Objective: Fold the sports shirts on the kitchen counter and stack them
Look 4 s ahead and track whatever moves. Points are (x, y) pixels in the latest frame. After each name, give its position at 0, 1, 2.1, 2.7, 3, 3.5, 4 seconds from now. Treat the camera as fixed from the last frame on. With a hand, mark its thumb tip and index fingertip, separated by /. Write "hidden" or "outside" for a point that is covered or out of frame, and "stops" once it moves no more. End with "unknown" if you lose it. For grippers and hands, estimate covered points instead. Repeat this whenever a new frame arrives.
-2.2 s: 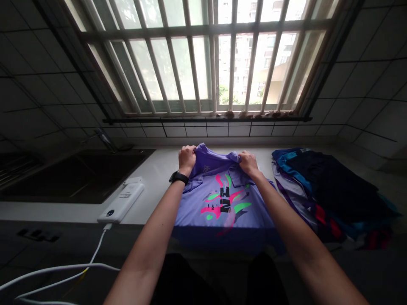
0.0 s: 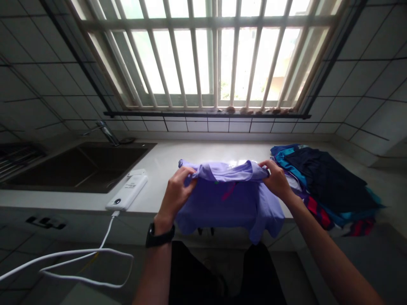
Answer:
left hand: (196, 177)/(197, 176) (203, 183)/(201, 175) (195, 207)/(198, 210) (203, 196)/(202, 186) (193, 182)/(199, 177) (198, 178)/(196, 172) (213, 191)/(213, 181)
right hand: (262, 175)/(258, 169) (243, 180)/(244, 171) (263, 206)/(259, 207) (252, 177)/(251, 170) (254, 192)/(256, 192) (233, 187)/(231, 177) (235, 171)/(237, 165)

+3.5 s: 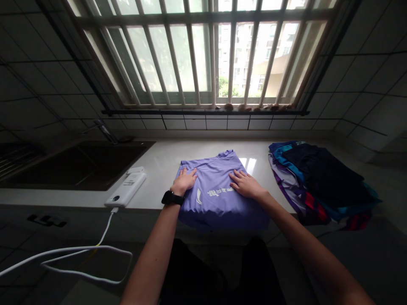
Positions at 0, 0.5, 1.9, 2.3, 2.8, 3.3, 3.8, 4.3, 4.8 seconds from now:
lavender printed sports shirt: (218, 188) (221, 184) (216, 184) (217, 192) (220, 185) (214, 185) (216, 187) (203, 185) (188, 173)
left hand: (196, 175)/(195, 169) (211, 188)/(211, 178) (188, 214)/(200, 205) (188, 212)/(190, 216) (192, 173)/(192, 161) (204, 188)/(199, 177) (190, 177)/(192, 169) (188, 180)/(188, 174) (188, 182)/(184, 178)
right hand: (231, 183)/(229, 174) (234, 168)/(235, 162) (257, 202)/(249, 204) (266, 215)/(257, 208) (237, 163)/(234, 154) (226, 176)/(231, 166) (227, 185)/(235, 180) (210, 189)/(217, 179) (191, 177)/(200, 169)

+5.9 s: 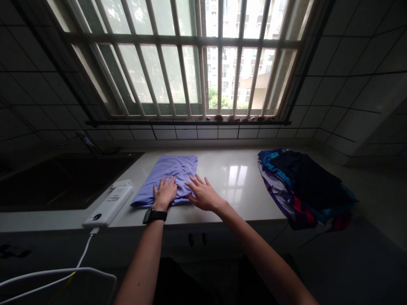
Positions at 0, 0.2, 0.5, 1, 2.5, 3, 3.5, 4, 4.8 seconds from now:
navy shirt with patterned shoulders: (308, 178) (308, 178) (306, 177) (285, 148) (214, 183) (222, 184) (231, 186) (230, 196) (227, 198)
left hand: (173, 184)/(175, 178) (173, 184)/(174, 177) (178, 181)/(179, 176) (180, 184)/(183, 178) (181, 184)/(186, 180) (203, 171)/(199, 163) (198, 171)/(203, 170) (221, 181)/(223, 172) (218, 170)/(218, 170)
right hand: (186, 196)/(183, 184) (239, 172)/(236, 163) (301, 170)/(306, 172) (288, 111)/(290, 122) (234, 159)/(232, 159) unknown

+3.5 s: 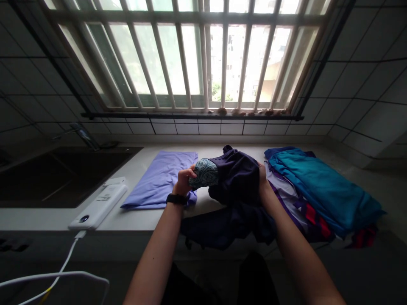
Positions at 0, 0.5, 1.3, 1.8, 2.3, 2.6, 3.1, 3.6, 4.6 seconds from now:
navy shirt with patterned shoulders: (234, 191) (232, 204) (229, 205) (229, 203) (229, 199) (230, 200) (230, 199) (229, 199) (231, 195)
left hand: (197, 171)/(203, 169) (223, 183)/(225, 173) (219, 171)/(219, 170) (211, 168)/(213, 166) unknown
right hand: (250, 156)/(251, 167) (238, 165)/(235, 162) (224, 178)/(230, 176) (231, 172)/(229, 171) (241, 164)/(237, 163) (243, 163)/(246, 159) (246, 169)/(240, 164) (233, 174)/(228, 168) (247, 172)/(242, 167)

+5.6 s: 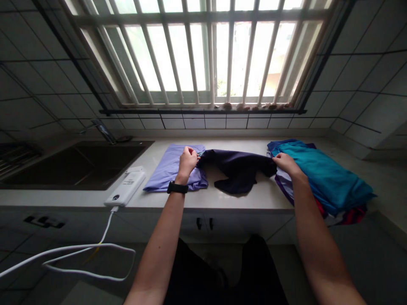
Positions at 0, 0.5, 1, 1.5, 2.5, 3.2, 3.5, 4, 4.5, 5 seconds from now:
navy shirt with patterned shoulders: (238, 167) (231, 169) (236, 189) (234, 188) (240, 188) (232, 189) (232, 190) (233, 187) (237, 186) (226, 185)
left hand: (194, 154)/(196, 151) (215, 174)/(221, 172) (203, 158)/(205, 158) (213, 182)/(211, 187) (227, 187)/(224, 186) (212, 203)/(205, 207) (206, 224)/(188, 231) (210, 192)/(208, 191) (205, 166)/(202, 163) (190, 147)/(191, 144)
right hand: (273, 160)/(273, 162) (242, 176)/(236, 175) (260, 173)/(252, 173) (239, 167)/(240, 160) (231, 168)/(238, 162) (230, 164)/(238, 158) (230, 164)/(238, 158) (234, 163)/(238, 157) (242, 162)/(242, 159) (247, 161)/(247, 155)

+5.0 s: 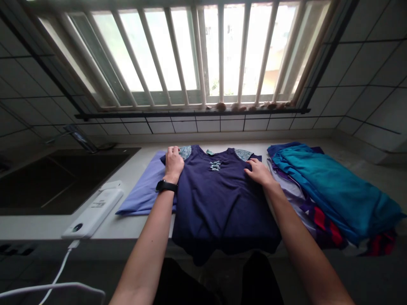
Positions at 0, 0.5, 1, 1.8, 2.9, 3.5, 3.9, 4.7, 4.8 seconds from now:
left hand: (178, 156)/(179, 151) (190, 172)/(193, 171) (181, 167)/(174, 167) (183, 161)/(184, 159) (208, 176)/(208, 176) (195, 161)/(193, 162) (181, 159)/(175, 159) (200, 165)/(198, 164) (200, 166)/(198, 165)
right hand: (245, 169)/(245, 162) (240, 171)/(242, 166) (258, 166)/(258, 160) (262, 163)/(268, 150) (238, 173)/(235, 170) (255, 159)/(253, 158) (256, 156)/(259, 154) (243, 166)/(240, 161) (244, 166)/(241, 159)

